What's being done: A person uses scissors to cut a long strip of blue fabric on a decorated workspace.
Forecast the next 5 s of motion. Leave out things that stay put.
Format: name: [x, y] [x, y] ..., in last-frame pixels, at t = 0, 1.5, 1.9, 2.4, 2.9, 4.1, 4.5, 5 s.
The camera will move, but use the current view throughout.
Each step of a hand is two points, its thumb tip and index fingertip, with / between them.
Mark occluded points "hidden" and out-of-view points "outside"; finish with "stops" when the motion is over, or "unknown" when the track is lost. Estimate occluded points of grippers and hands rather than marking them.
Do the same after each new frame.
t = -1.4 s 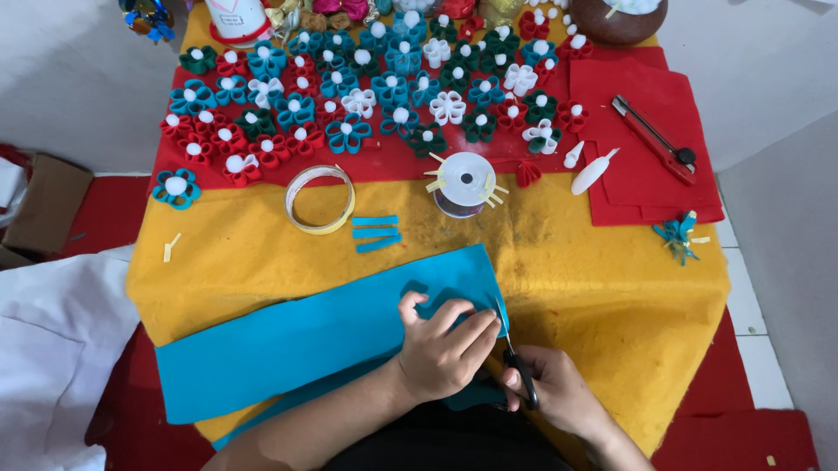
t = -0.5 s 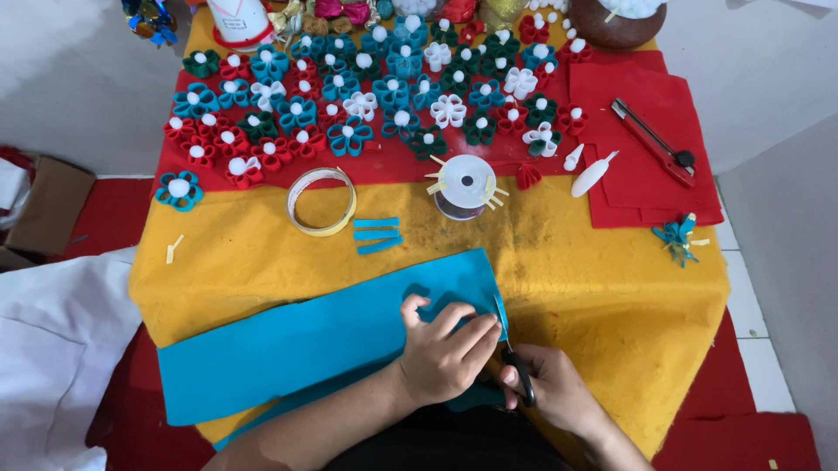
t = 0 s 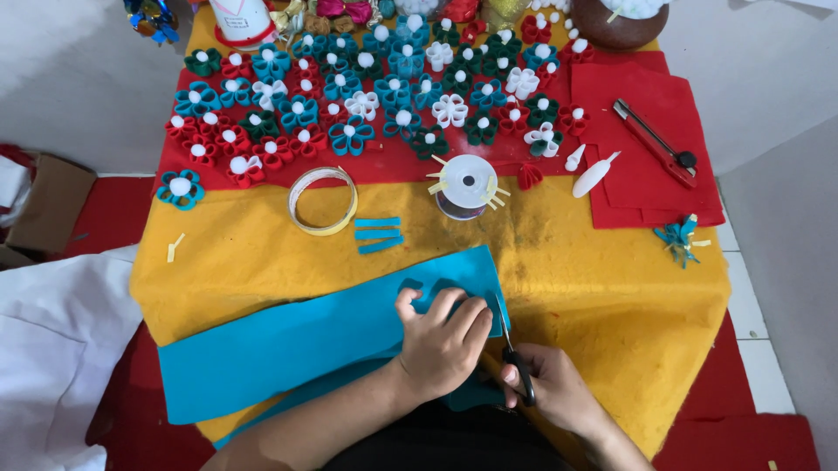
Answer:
black-handled scissors: [512, 355] [508, 347] [508, 343] [508, 340] [507, 333] stops
left hand: [478, 309]/[483, 319] [482, 321]/[485, 333] [489, 328]/[486, 335] [495, 334]/[485, 336] [497, 335]/[484, 343] [500, 337]/[482, 351] [500, 336]/[483, 352] [499, 333]/[477, 357]
right hand: [501, 371]/[510, 393] [499, 365]/[508, 384] [498, 362]/[502, 379] [498, 360]/[502, 377] [496, 353]/[500, 368] [498, 349]/[514, 362] stops

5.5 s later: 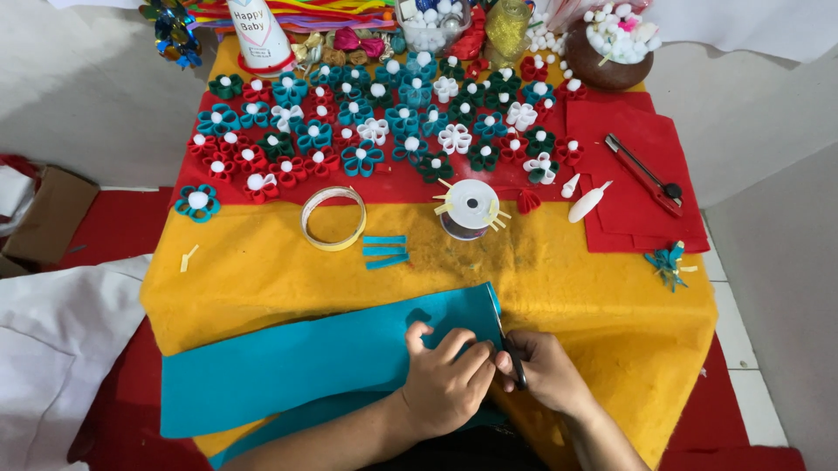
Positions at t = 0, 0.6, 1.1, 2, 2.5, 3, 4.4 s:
black-handled scissors: [507, 340] [507, 338] [506, 337] [507, 337] [507, 336] [508, 334] [576, 310]
left hand: [494, 348]/[478, 374] [496, 348]/[478, 373] [498, 348]/[481, 371] [501, 348]/[482, 373] [502, 348]/[482, 371] [503, 344]/[481, 371] [485, 301]/[488, 275]
right hand: [498, 357]/[512, 371] [493, 353]/[517, 368] [491, 353]/[510, 363] [493, 351]/[520, 363] [493, 349]/[517, 367] [493, 346]/[520, 365] [552, 322]/[550, 316]

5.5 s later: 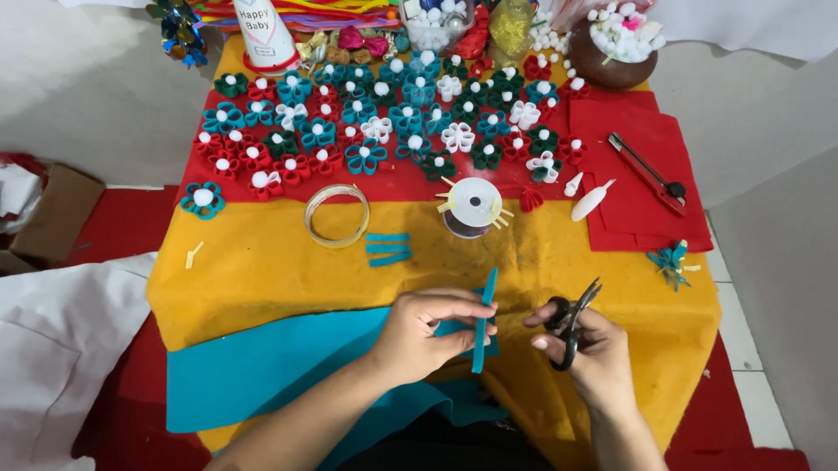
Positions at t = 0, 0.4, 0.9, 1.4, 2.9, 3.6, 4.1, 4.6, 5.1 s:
black-handled scissors: [572, 318] [561, 328] [570, 345] [575, 349] [541, 354] [559, 373] [520, 391] [525, 387] [553, 389]
thin blue felt strip: [483, 321] [504, 338] [503, 349] [505, 349] [496, 338] [493, 329] [498, 339] [504, 340] [493, 329]
left hand: [487, 340]/[495, 316] [512, 365]/[494, 364] [511, 365]/[500, 335] [507, 363]/[494, 347] [495, 342]/[495, 329] [463, 317]/[468, 308] [478, 322]/[480, 315] [482, 324]/[484, 318] [466, 312]/[469, 302]
right hand: [534, 340]/[540, 317] [517, 351]/[523, 326] [519, 353]/[532, 336] [523, 352]/[537, 338] [503, 353]/[516, 344] [543, 412]/[523, 379] [540, 442]/[480, 397] [532, 442]/[505, 400] [544, 436]/[523, 411]

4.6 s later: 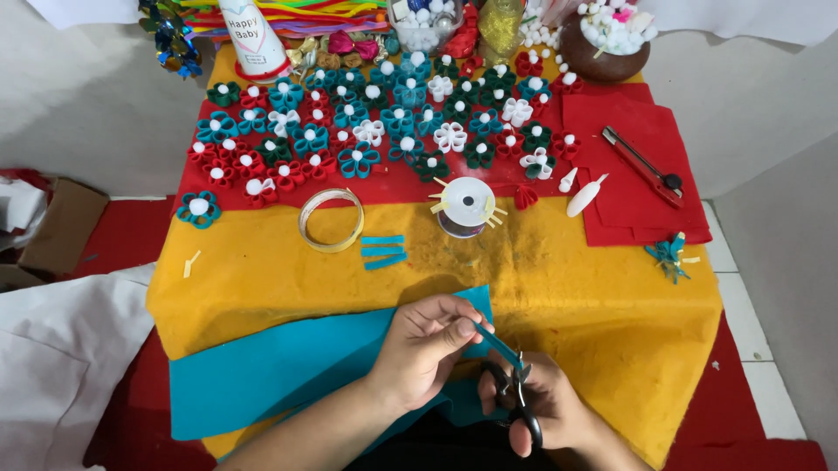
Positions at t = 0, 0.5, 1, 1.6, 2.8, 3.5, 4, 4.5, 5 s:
black-handled scissors: [517, 390] [544, 392] [580, 323] [608, 317] [627, 315] [551, 358] [510, 378] [506, 380] [506, 365]
thin blue felt strip: [496, 343] [484, 331] [494, 326] [484, 331] [441, 272] stops
thin blue felt strip: hidden [498, 334] [506, 330] [531, 294] [651, 257] stops
left hand: [473, 326]/[476, 321] [457, 316]/[460, 305] [474, 325]/[474, 310] [472, 326]/[462, 305] [429, 282]/[425, 271] [435, 305]/[429, 302] [411, 291]/[409, 283] [415, 292]/[414, 287] [416, 301]/[415, 291]
right hand: [523, 446]/[499, 403] [533, 440]/[517, 414] [528, 336]/[541, 318] [554, 311]/[564, 307] [588, 315]/[605, 308] [533, 393]/[553, 364] [516, 404]/[484, 382] [511, 407]/[480, 388] [508, 388]/[489, 385]

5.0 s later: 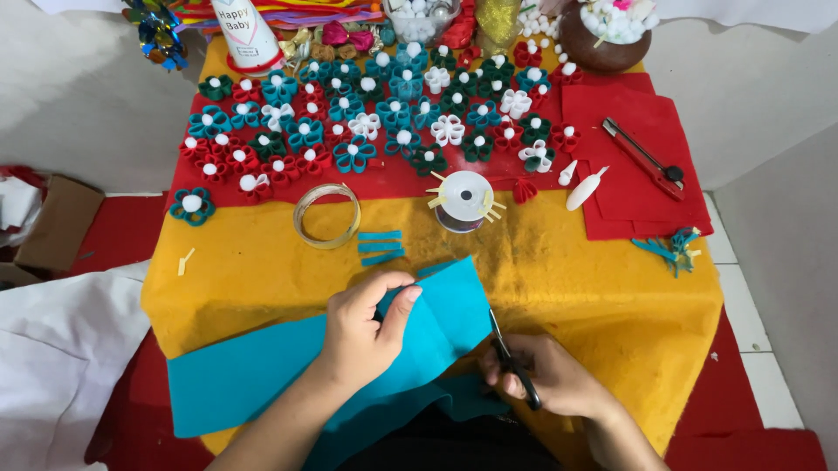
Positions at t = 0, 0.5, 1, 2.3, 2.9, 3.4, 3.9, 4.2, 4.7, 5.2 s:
black-handled scissors: [505, 356] [515, 371] [516, 368] [517, 371] [523, 387] [519, 382] [513, 377] [515, 374] [514, 379] [514, 382]
large blue felt sheet: [314, 352] [316, 352] [315, 353] [307, 353] [330, 381] [330, 384] stops
left hand: [415, 293]/[414, 283] [412, 287]/[409, 280] [414, 286]/[411, 281] [430, 303]/[411, 280] [432, 345]/[434, 318] [438, 351]/[439, 320] [437, 349]/[436, 318] [436, 350]/[435, 319] [429, 355]/[445, 334] [433, 361]/[451, 337]
right hand: [508, 379]/[488, 376] [517, 397]/[486, 377] [514, 398]/[496, 382] [511, 399]/[515, 397] [517, 420]/[518, 409] [520, 419]/[511, 402] [498, 407]/[509, 396] [495, 406]/[514, 399] [504, 417]/[518, 405] [511, 418]/[506, 400]

